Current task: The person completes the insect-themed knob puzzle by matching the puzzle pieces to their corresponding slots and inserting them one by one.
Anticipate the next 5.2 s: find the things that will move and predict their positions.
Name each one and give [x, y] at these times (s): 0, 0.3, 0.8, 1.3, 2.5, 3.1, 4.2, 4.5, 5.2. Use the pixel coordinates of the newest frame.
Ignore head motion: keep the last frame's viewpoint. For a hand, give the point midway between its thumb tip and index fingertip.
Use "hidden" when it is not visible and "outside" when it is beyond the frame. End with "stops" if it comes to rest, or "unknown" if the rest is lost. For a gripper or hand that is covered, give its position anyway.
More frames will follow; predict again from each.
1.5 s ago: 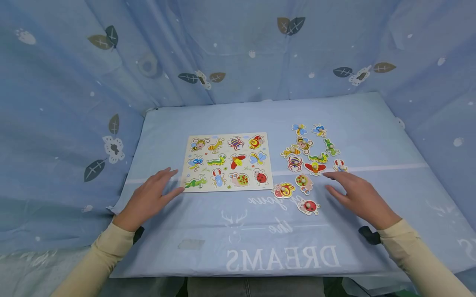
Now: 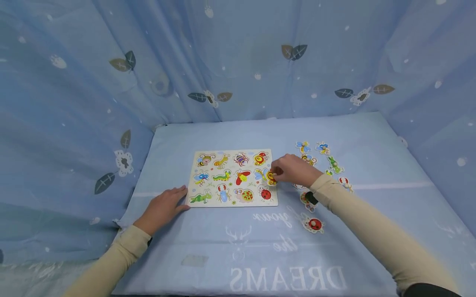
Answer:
red and yellow striped bug puzzle piece: [271, 177] [260, 161] stops
yellow ant puzzle piece: hidden hidden hidden hidden [292, 170] [256, 167] [217, 164] [217, 163] [221, 163]
right hand: [273, 178] [261, 160] [258, 158] [258, 159] [293, 172] [251, 167] [215, 161] [215, 162] [228, 163]

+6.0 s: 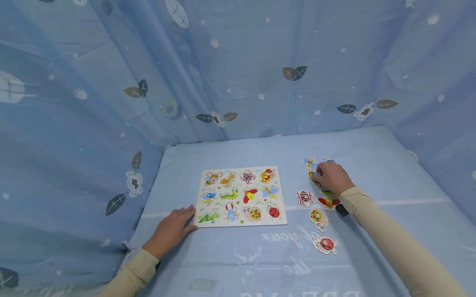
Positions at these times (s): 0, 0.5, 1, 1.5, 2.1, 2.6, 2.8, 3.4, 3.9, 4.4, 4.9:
honeybee puzzle piece: [315, 176] [314, 176] [285, 173] [219, 177] [210, 179] stops
blue-winged dragonfly puzzle piece: [309, 163] [309, 163] [309, 163] [309, 163] [309, 163] [309, 163] [309, 163] [309, 163] [308, 164] [308, 165] [290, 171]
right hand: [313, 178] [312, 178] [283, 173] [221, 176] [208, 178] [208, 180] [211, 182] [258, 166] [307, 164] [306, 164] [289, 171]

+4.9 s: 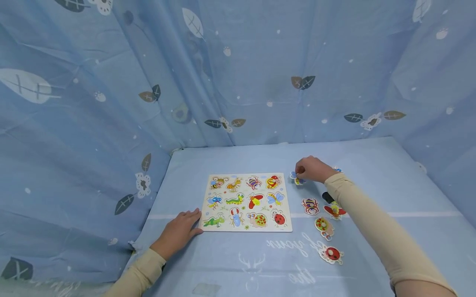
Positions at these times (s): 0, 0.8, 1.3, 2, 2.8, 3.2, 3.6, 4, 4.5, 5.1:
blue-winged dragonfly puzzle piece: [296, 177] [274, 200] stops
striped spider puzzle piece: [310, 206] hidden hidden hidden [308, 206] [308, 205] [306, 204] [282, 193] [253, 184] [251, 183]
right hand: [295, 177] [274, 199] [274, 200] [275, 200] [308, 208] [309, 208] [305, 208] [281, 195] [251, 181] [250, 184]

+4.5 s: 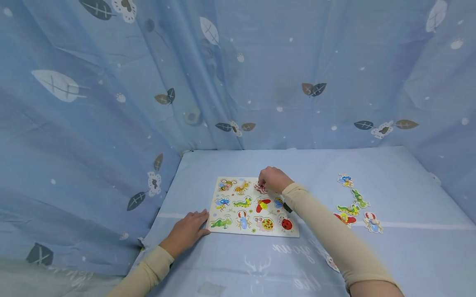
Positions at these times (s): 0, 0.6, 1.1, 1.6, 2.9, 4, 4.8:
blue fly puzzle piece: [346, 180] [346, 180] [346, 180] [346, 180] [343, 177] [220, 203] [220, 204]
right hand: [259, 185] [257, 187] [259, 187] [294, 183] [340, 180] [217, 200] [217, 201]

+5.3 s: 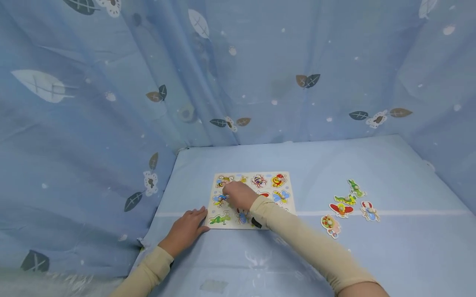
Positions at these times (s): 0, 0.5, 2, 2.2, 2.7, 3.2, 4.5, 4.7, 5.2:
red-winged moth puzzle piece: [341, 209] hidden [330, 203] [306, 201] [260, 199] [258, 198] [262, 198] stops
right hand: [224, 199] [298, 200] [327, 207] [302, 201] [259, 198] [256, 198] [300, 189] [316, 187] [344, 201]

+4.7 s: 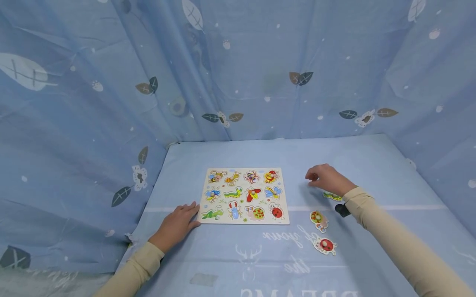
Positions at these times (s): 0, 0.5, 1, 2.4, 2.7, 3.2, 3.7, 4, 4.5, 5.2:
green caterpillar puzzle piece: [332, 196] [333, 197] [333, 197] [232, 194] stops
green grasshopper puzzle piece: [342, 185] [342, 185] [342, 185] [342, 185] [342, 185] [342, 185] [342, 185] [343, 185] [344, 187] [300, 177]
right hand: [306, 184] [332, 198] [332, 199] [230, 195] [229, 195] [229, 196] [277, 183] [320, 181] [341, 188] [297, 180]

